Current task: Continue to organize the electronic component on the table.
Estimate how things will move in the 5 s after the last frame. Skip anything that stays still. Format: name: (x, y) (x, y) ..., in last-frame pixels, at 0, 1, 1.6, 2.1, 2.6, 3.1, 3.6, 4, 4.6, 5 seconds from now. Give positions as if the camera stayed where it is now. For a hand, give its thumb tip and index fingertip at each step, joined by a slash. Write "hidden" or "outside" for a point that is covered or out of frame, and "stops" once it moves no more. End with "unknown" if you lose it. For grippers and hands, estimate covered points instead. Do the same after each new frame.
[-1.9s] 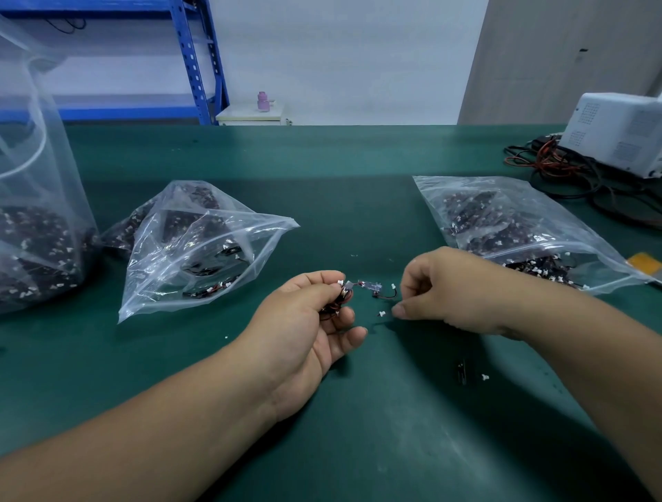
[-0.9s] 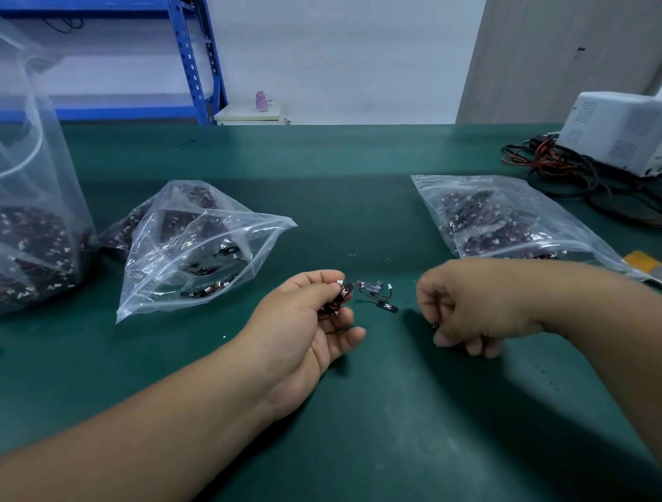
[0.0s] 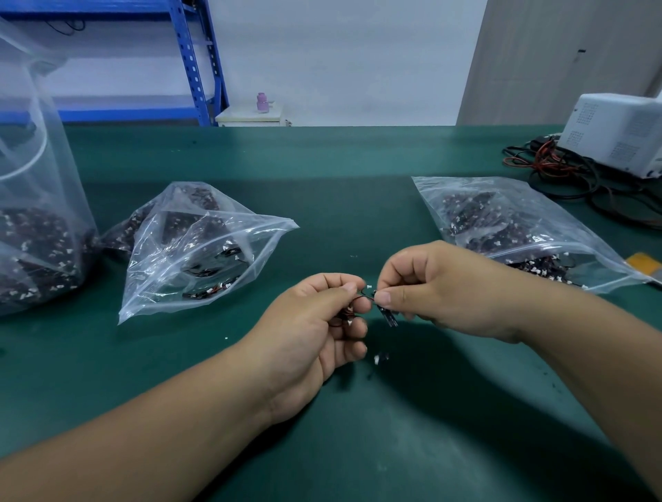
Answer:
bunch of small black wired components: (360, 305) (392, 314) stops
left hand: (358, 288)/(367, 283) (328, 313)/(335, 273) (343, 282)/(344, 273) (339, 271)/(335, 270) (348, 273)/(347, 277) (366, 298)/(359, 276) (341, 286)/(348, 274) (369, 323)/(356, 327) (376, 312)/(367, 295) (300, 270)/(275, 290)
right hand: (372, 298)/(387, 307) (397, 246)/(403, 261) (412, 219)/(414, 235) (384, 274)/(402, 289) (355, 281)/(367, 294) (366, 280)/(376, 290) (393, 253)/(399, 260) (418, 259)/(422, 263) (414, 259)/(416, 268) (380, 275)/(391, 283)

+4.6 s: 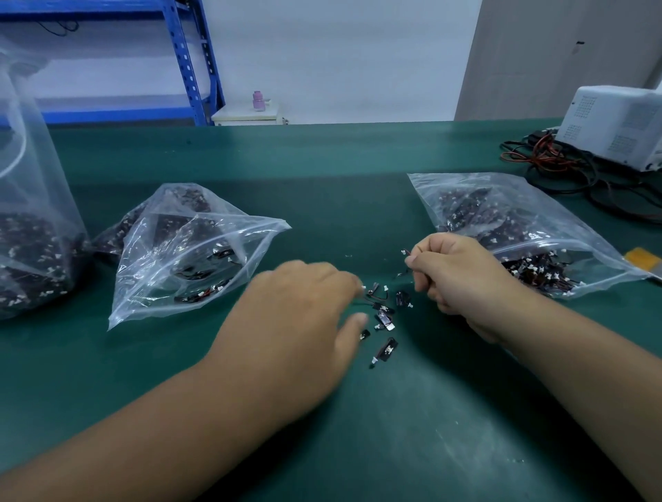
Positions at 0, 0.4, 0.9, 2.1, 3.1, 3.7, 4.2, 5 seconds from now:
small cluster of black wired components: hidden hidden hidden hidden (328, 289) (341, 312) (343, 316) (340, 301)
clear zip bag with few components: (187, 256) (187, 256) (186, 232) (187, 239) (184, 257) stops
left hand: (368, 315)/(360, 297) (292, 271)/(267, 292) (204, 258)/(213, 254) (203, 273)/(214, 259) (339, 279)/(336, 265) (348, 303)/(352, 290) (342, 315)/(356, 296) (335, 301)/(337, 285)
right hand: (409, 259)/(411, 267) (374, 275)/(385, 283) (390, 265)/(376, 271) (393, 266)/(378, 274) (378, 260)/(365, 268) (355, 285)/(359, 284) (365, 290)/(364, 266) (376, 287)/(374, 258)

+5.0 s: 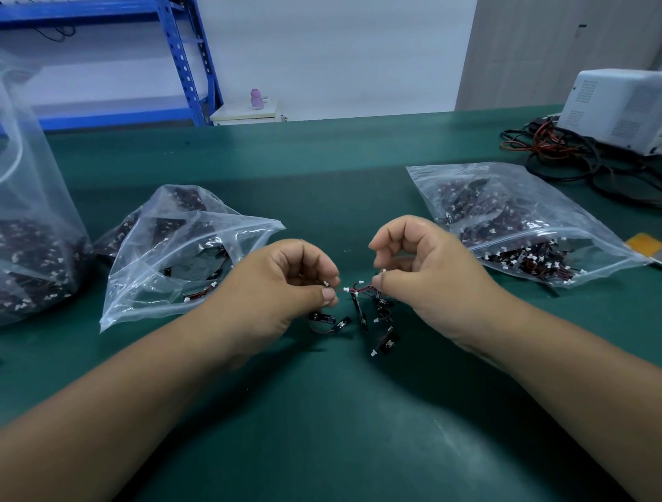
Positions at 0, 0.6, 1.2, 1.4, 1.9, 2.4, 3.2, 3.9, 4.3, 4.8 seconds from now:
small cluster of black wired components: (337, 296) (324, 295) (323, 298) (322, 299) (322, 299) (332, 309) (331, 304) (316, 296) (313, 311) (318, 317)
left hand: (332, 296)/(333, 280) (327, 282)/(328, 263) (330, 283)/(328, 265) (332, 283)/(330, 265) (330, 285)/(328, 265) (344, 297)/(340, 269) (338, 290)/(339, 263) (326, 275)/(320, 254) (300, 267)/(313, 258) (293, 277)/(309, 269)
right hand: (374, 281)/(370, 252) (387, 288)/(369, 269) (366, 267)/(368, 263) (357, 277)/(357, 264) (363, 287)/(360, 272) (355, 296)/(354, 283) (346, 283)/(352, 303) (381, 252)/(383, 273) (375, 263)/(389, 279) (378, 265)/(376, 271)

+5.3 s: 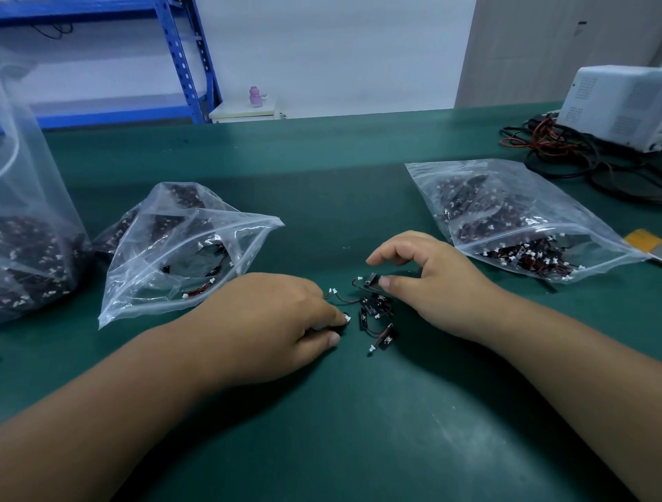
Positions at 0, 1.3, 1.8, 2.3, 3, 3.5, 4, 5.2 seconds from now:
bunch of small black wired components: (378, 309) (378, 309) (377, 318) (376, 319) (378, 320) (379, 314) (352, 311) hidden
clear zip bag with few components: (180, 254) (180, 254) (180, 254) (180, 254) (180, 254) (180, 254) (175, 224) (175, 252)
left hand: (344, 331)/(360, 313) (306, 279)/(311, 283) (302, 278)/(298, 283) (300, 276)/(296, 284) (311, 294)/(306, 299) (305, 275)/(300, 287) (252, 239)/(224, 265) (327, 300)/(296, 314)
right hand: (377, 281)/(369, 268) (404, 272)/(386, 248) (363, 292)/(364, 255) (364, 300)/(362, 249) (433, 273)/(393, 246) (357, 323)/(347, 261) (346, 313)/(341, 315) (381, 285)/(417, 300)

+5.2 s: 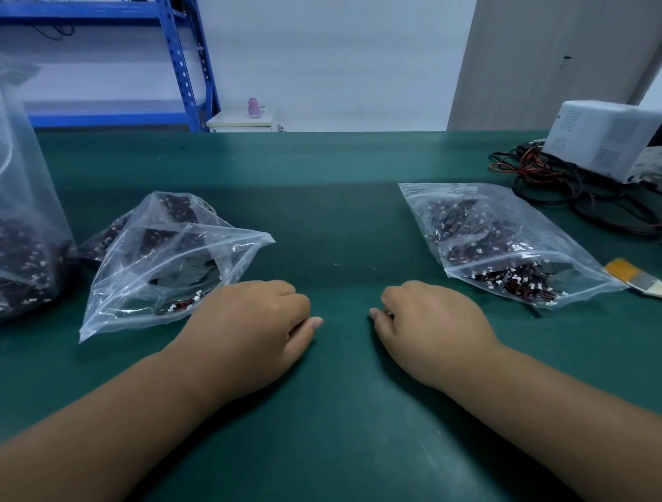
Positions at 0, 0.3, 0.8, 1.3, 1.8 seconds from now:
clear zip bag full of components: (494, 243) (494, 243) (494, 243) (484, 236) (480, 233)
left hand: (317, 318)/(285, 331) (314, 316)/(290, 325) (315, 314)/(294, 324) (311, 306)/(291, 320) (311, 307)/(289, 318)
right hand: (371, 304)/(406, 321) (385, 316)/(418, 326) (432, 321)/(479, 340) (501, 250)/(504, 263) (465, 199)/(467, 220)

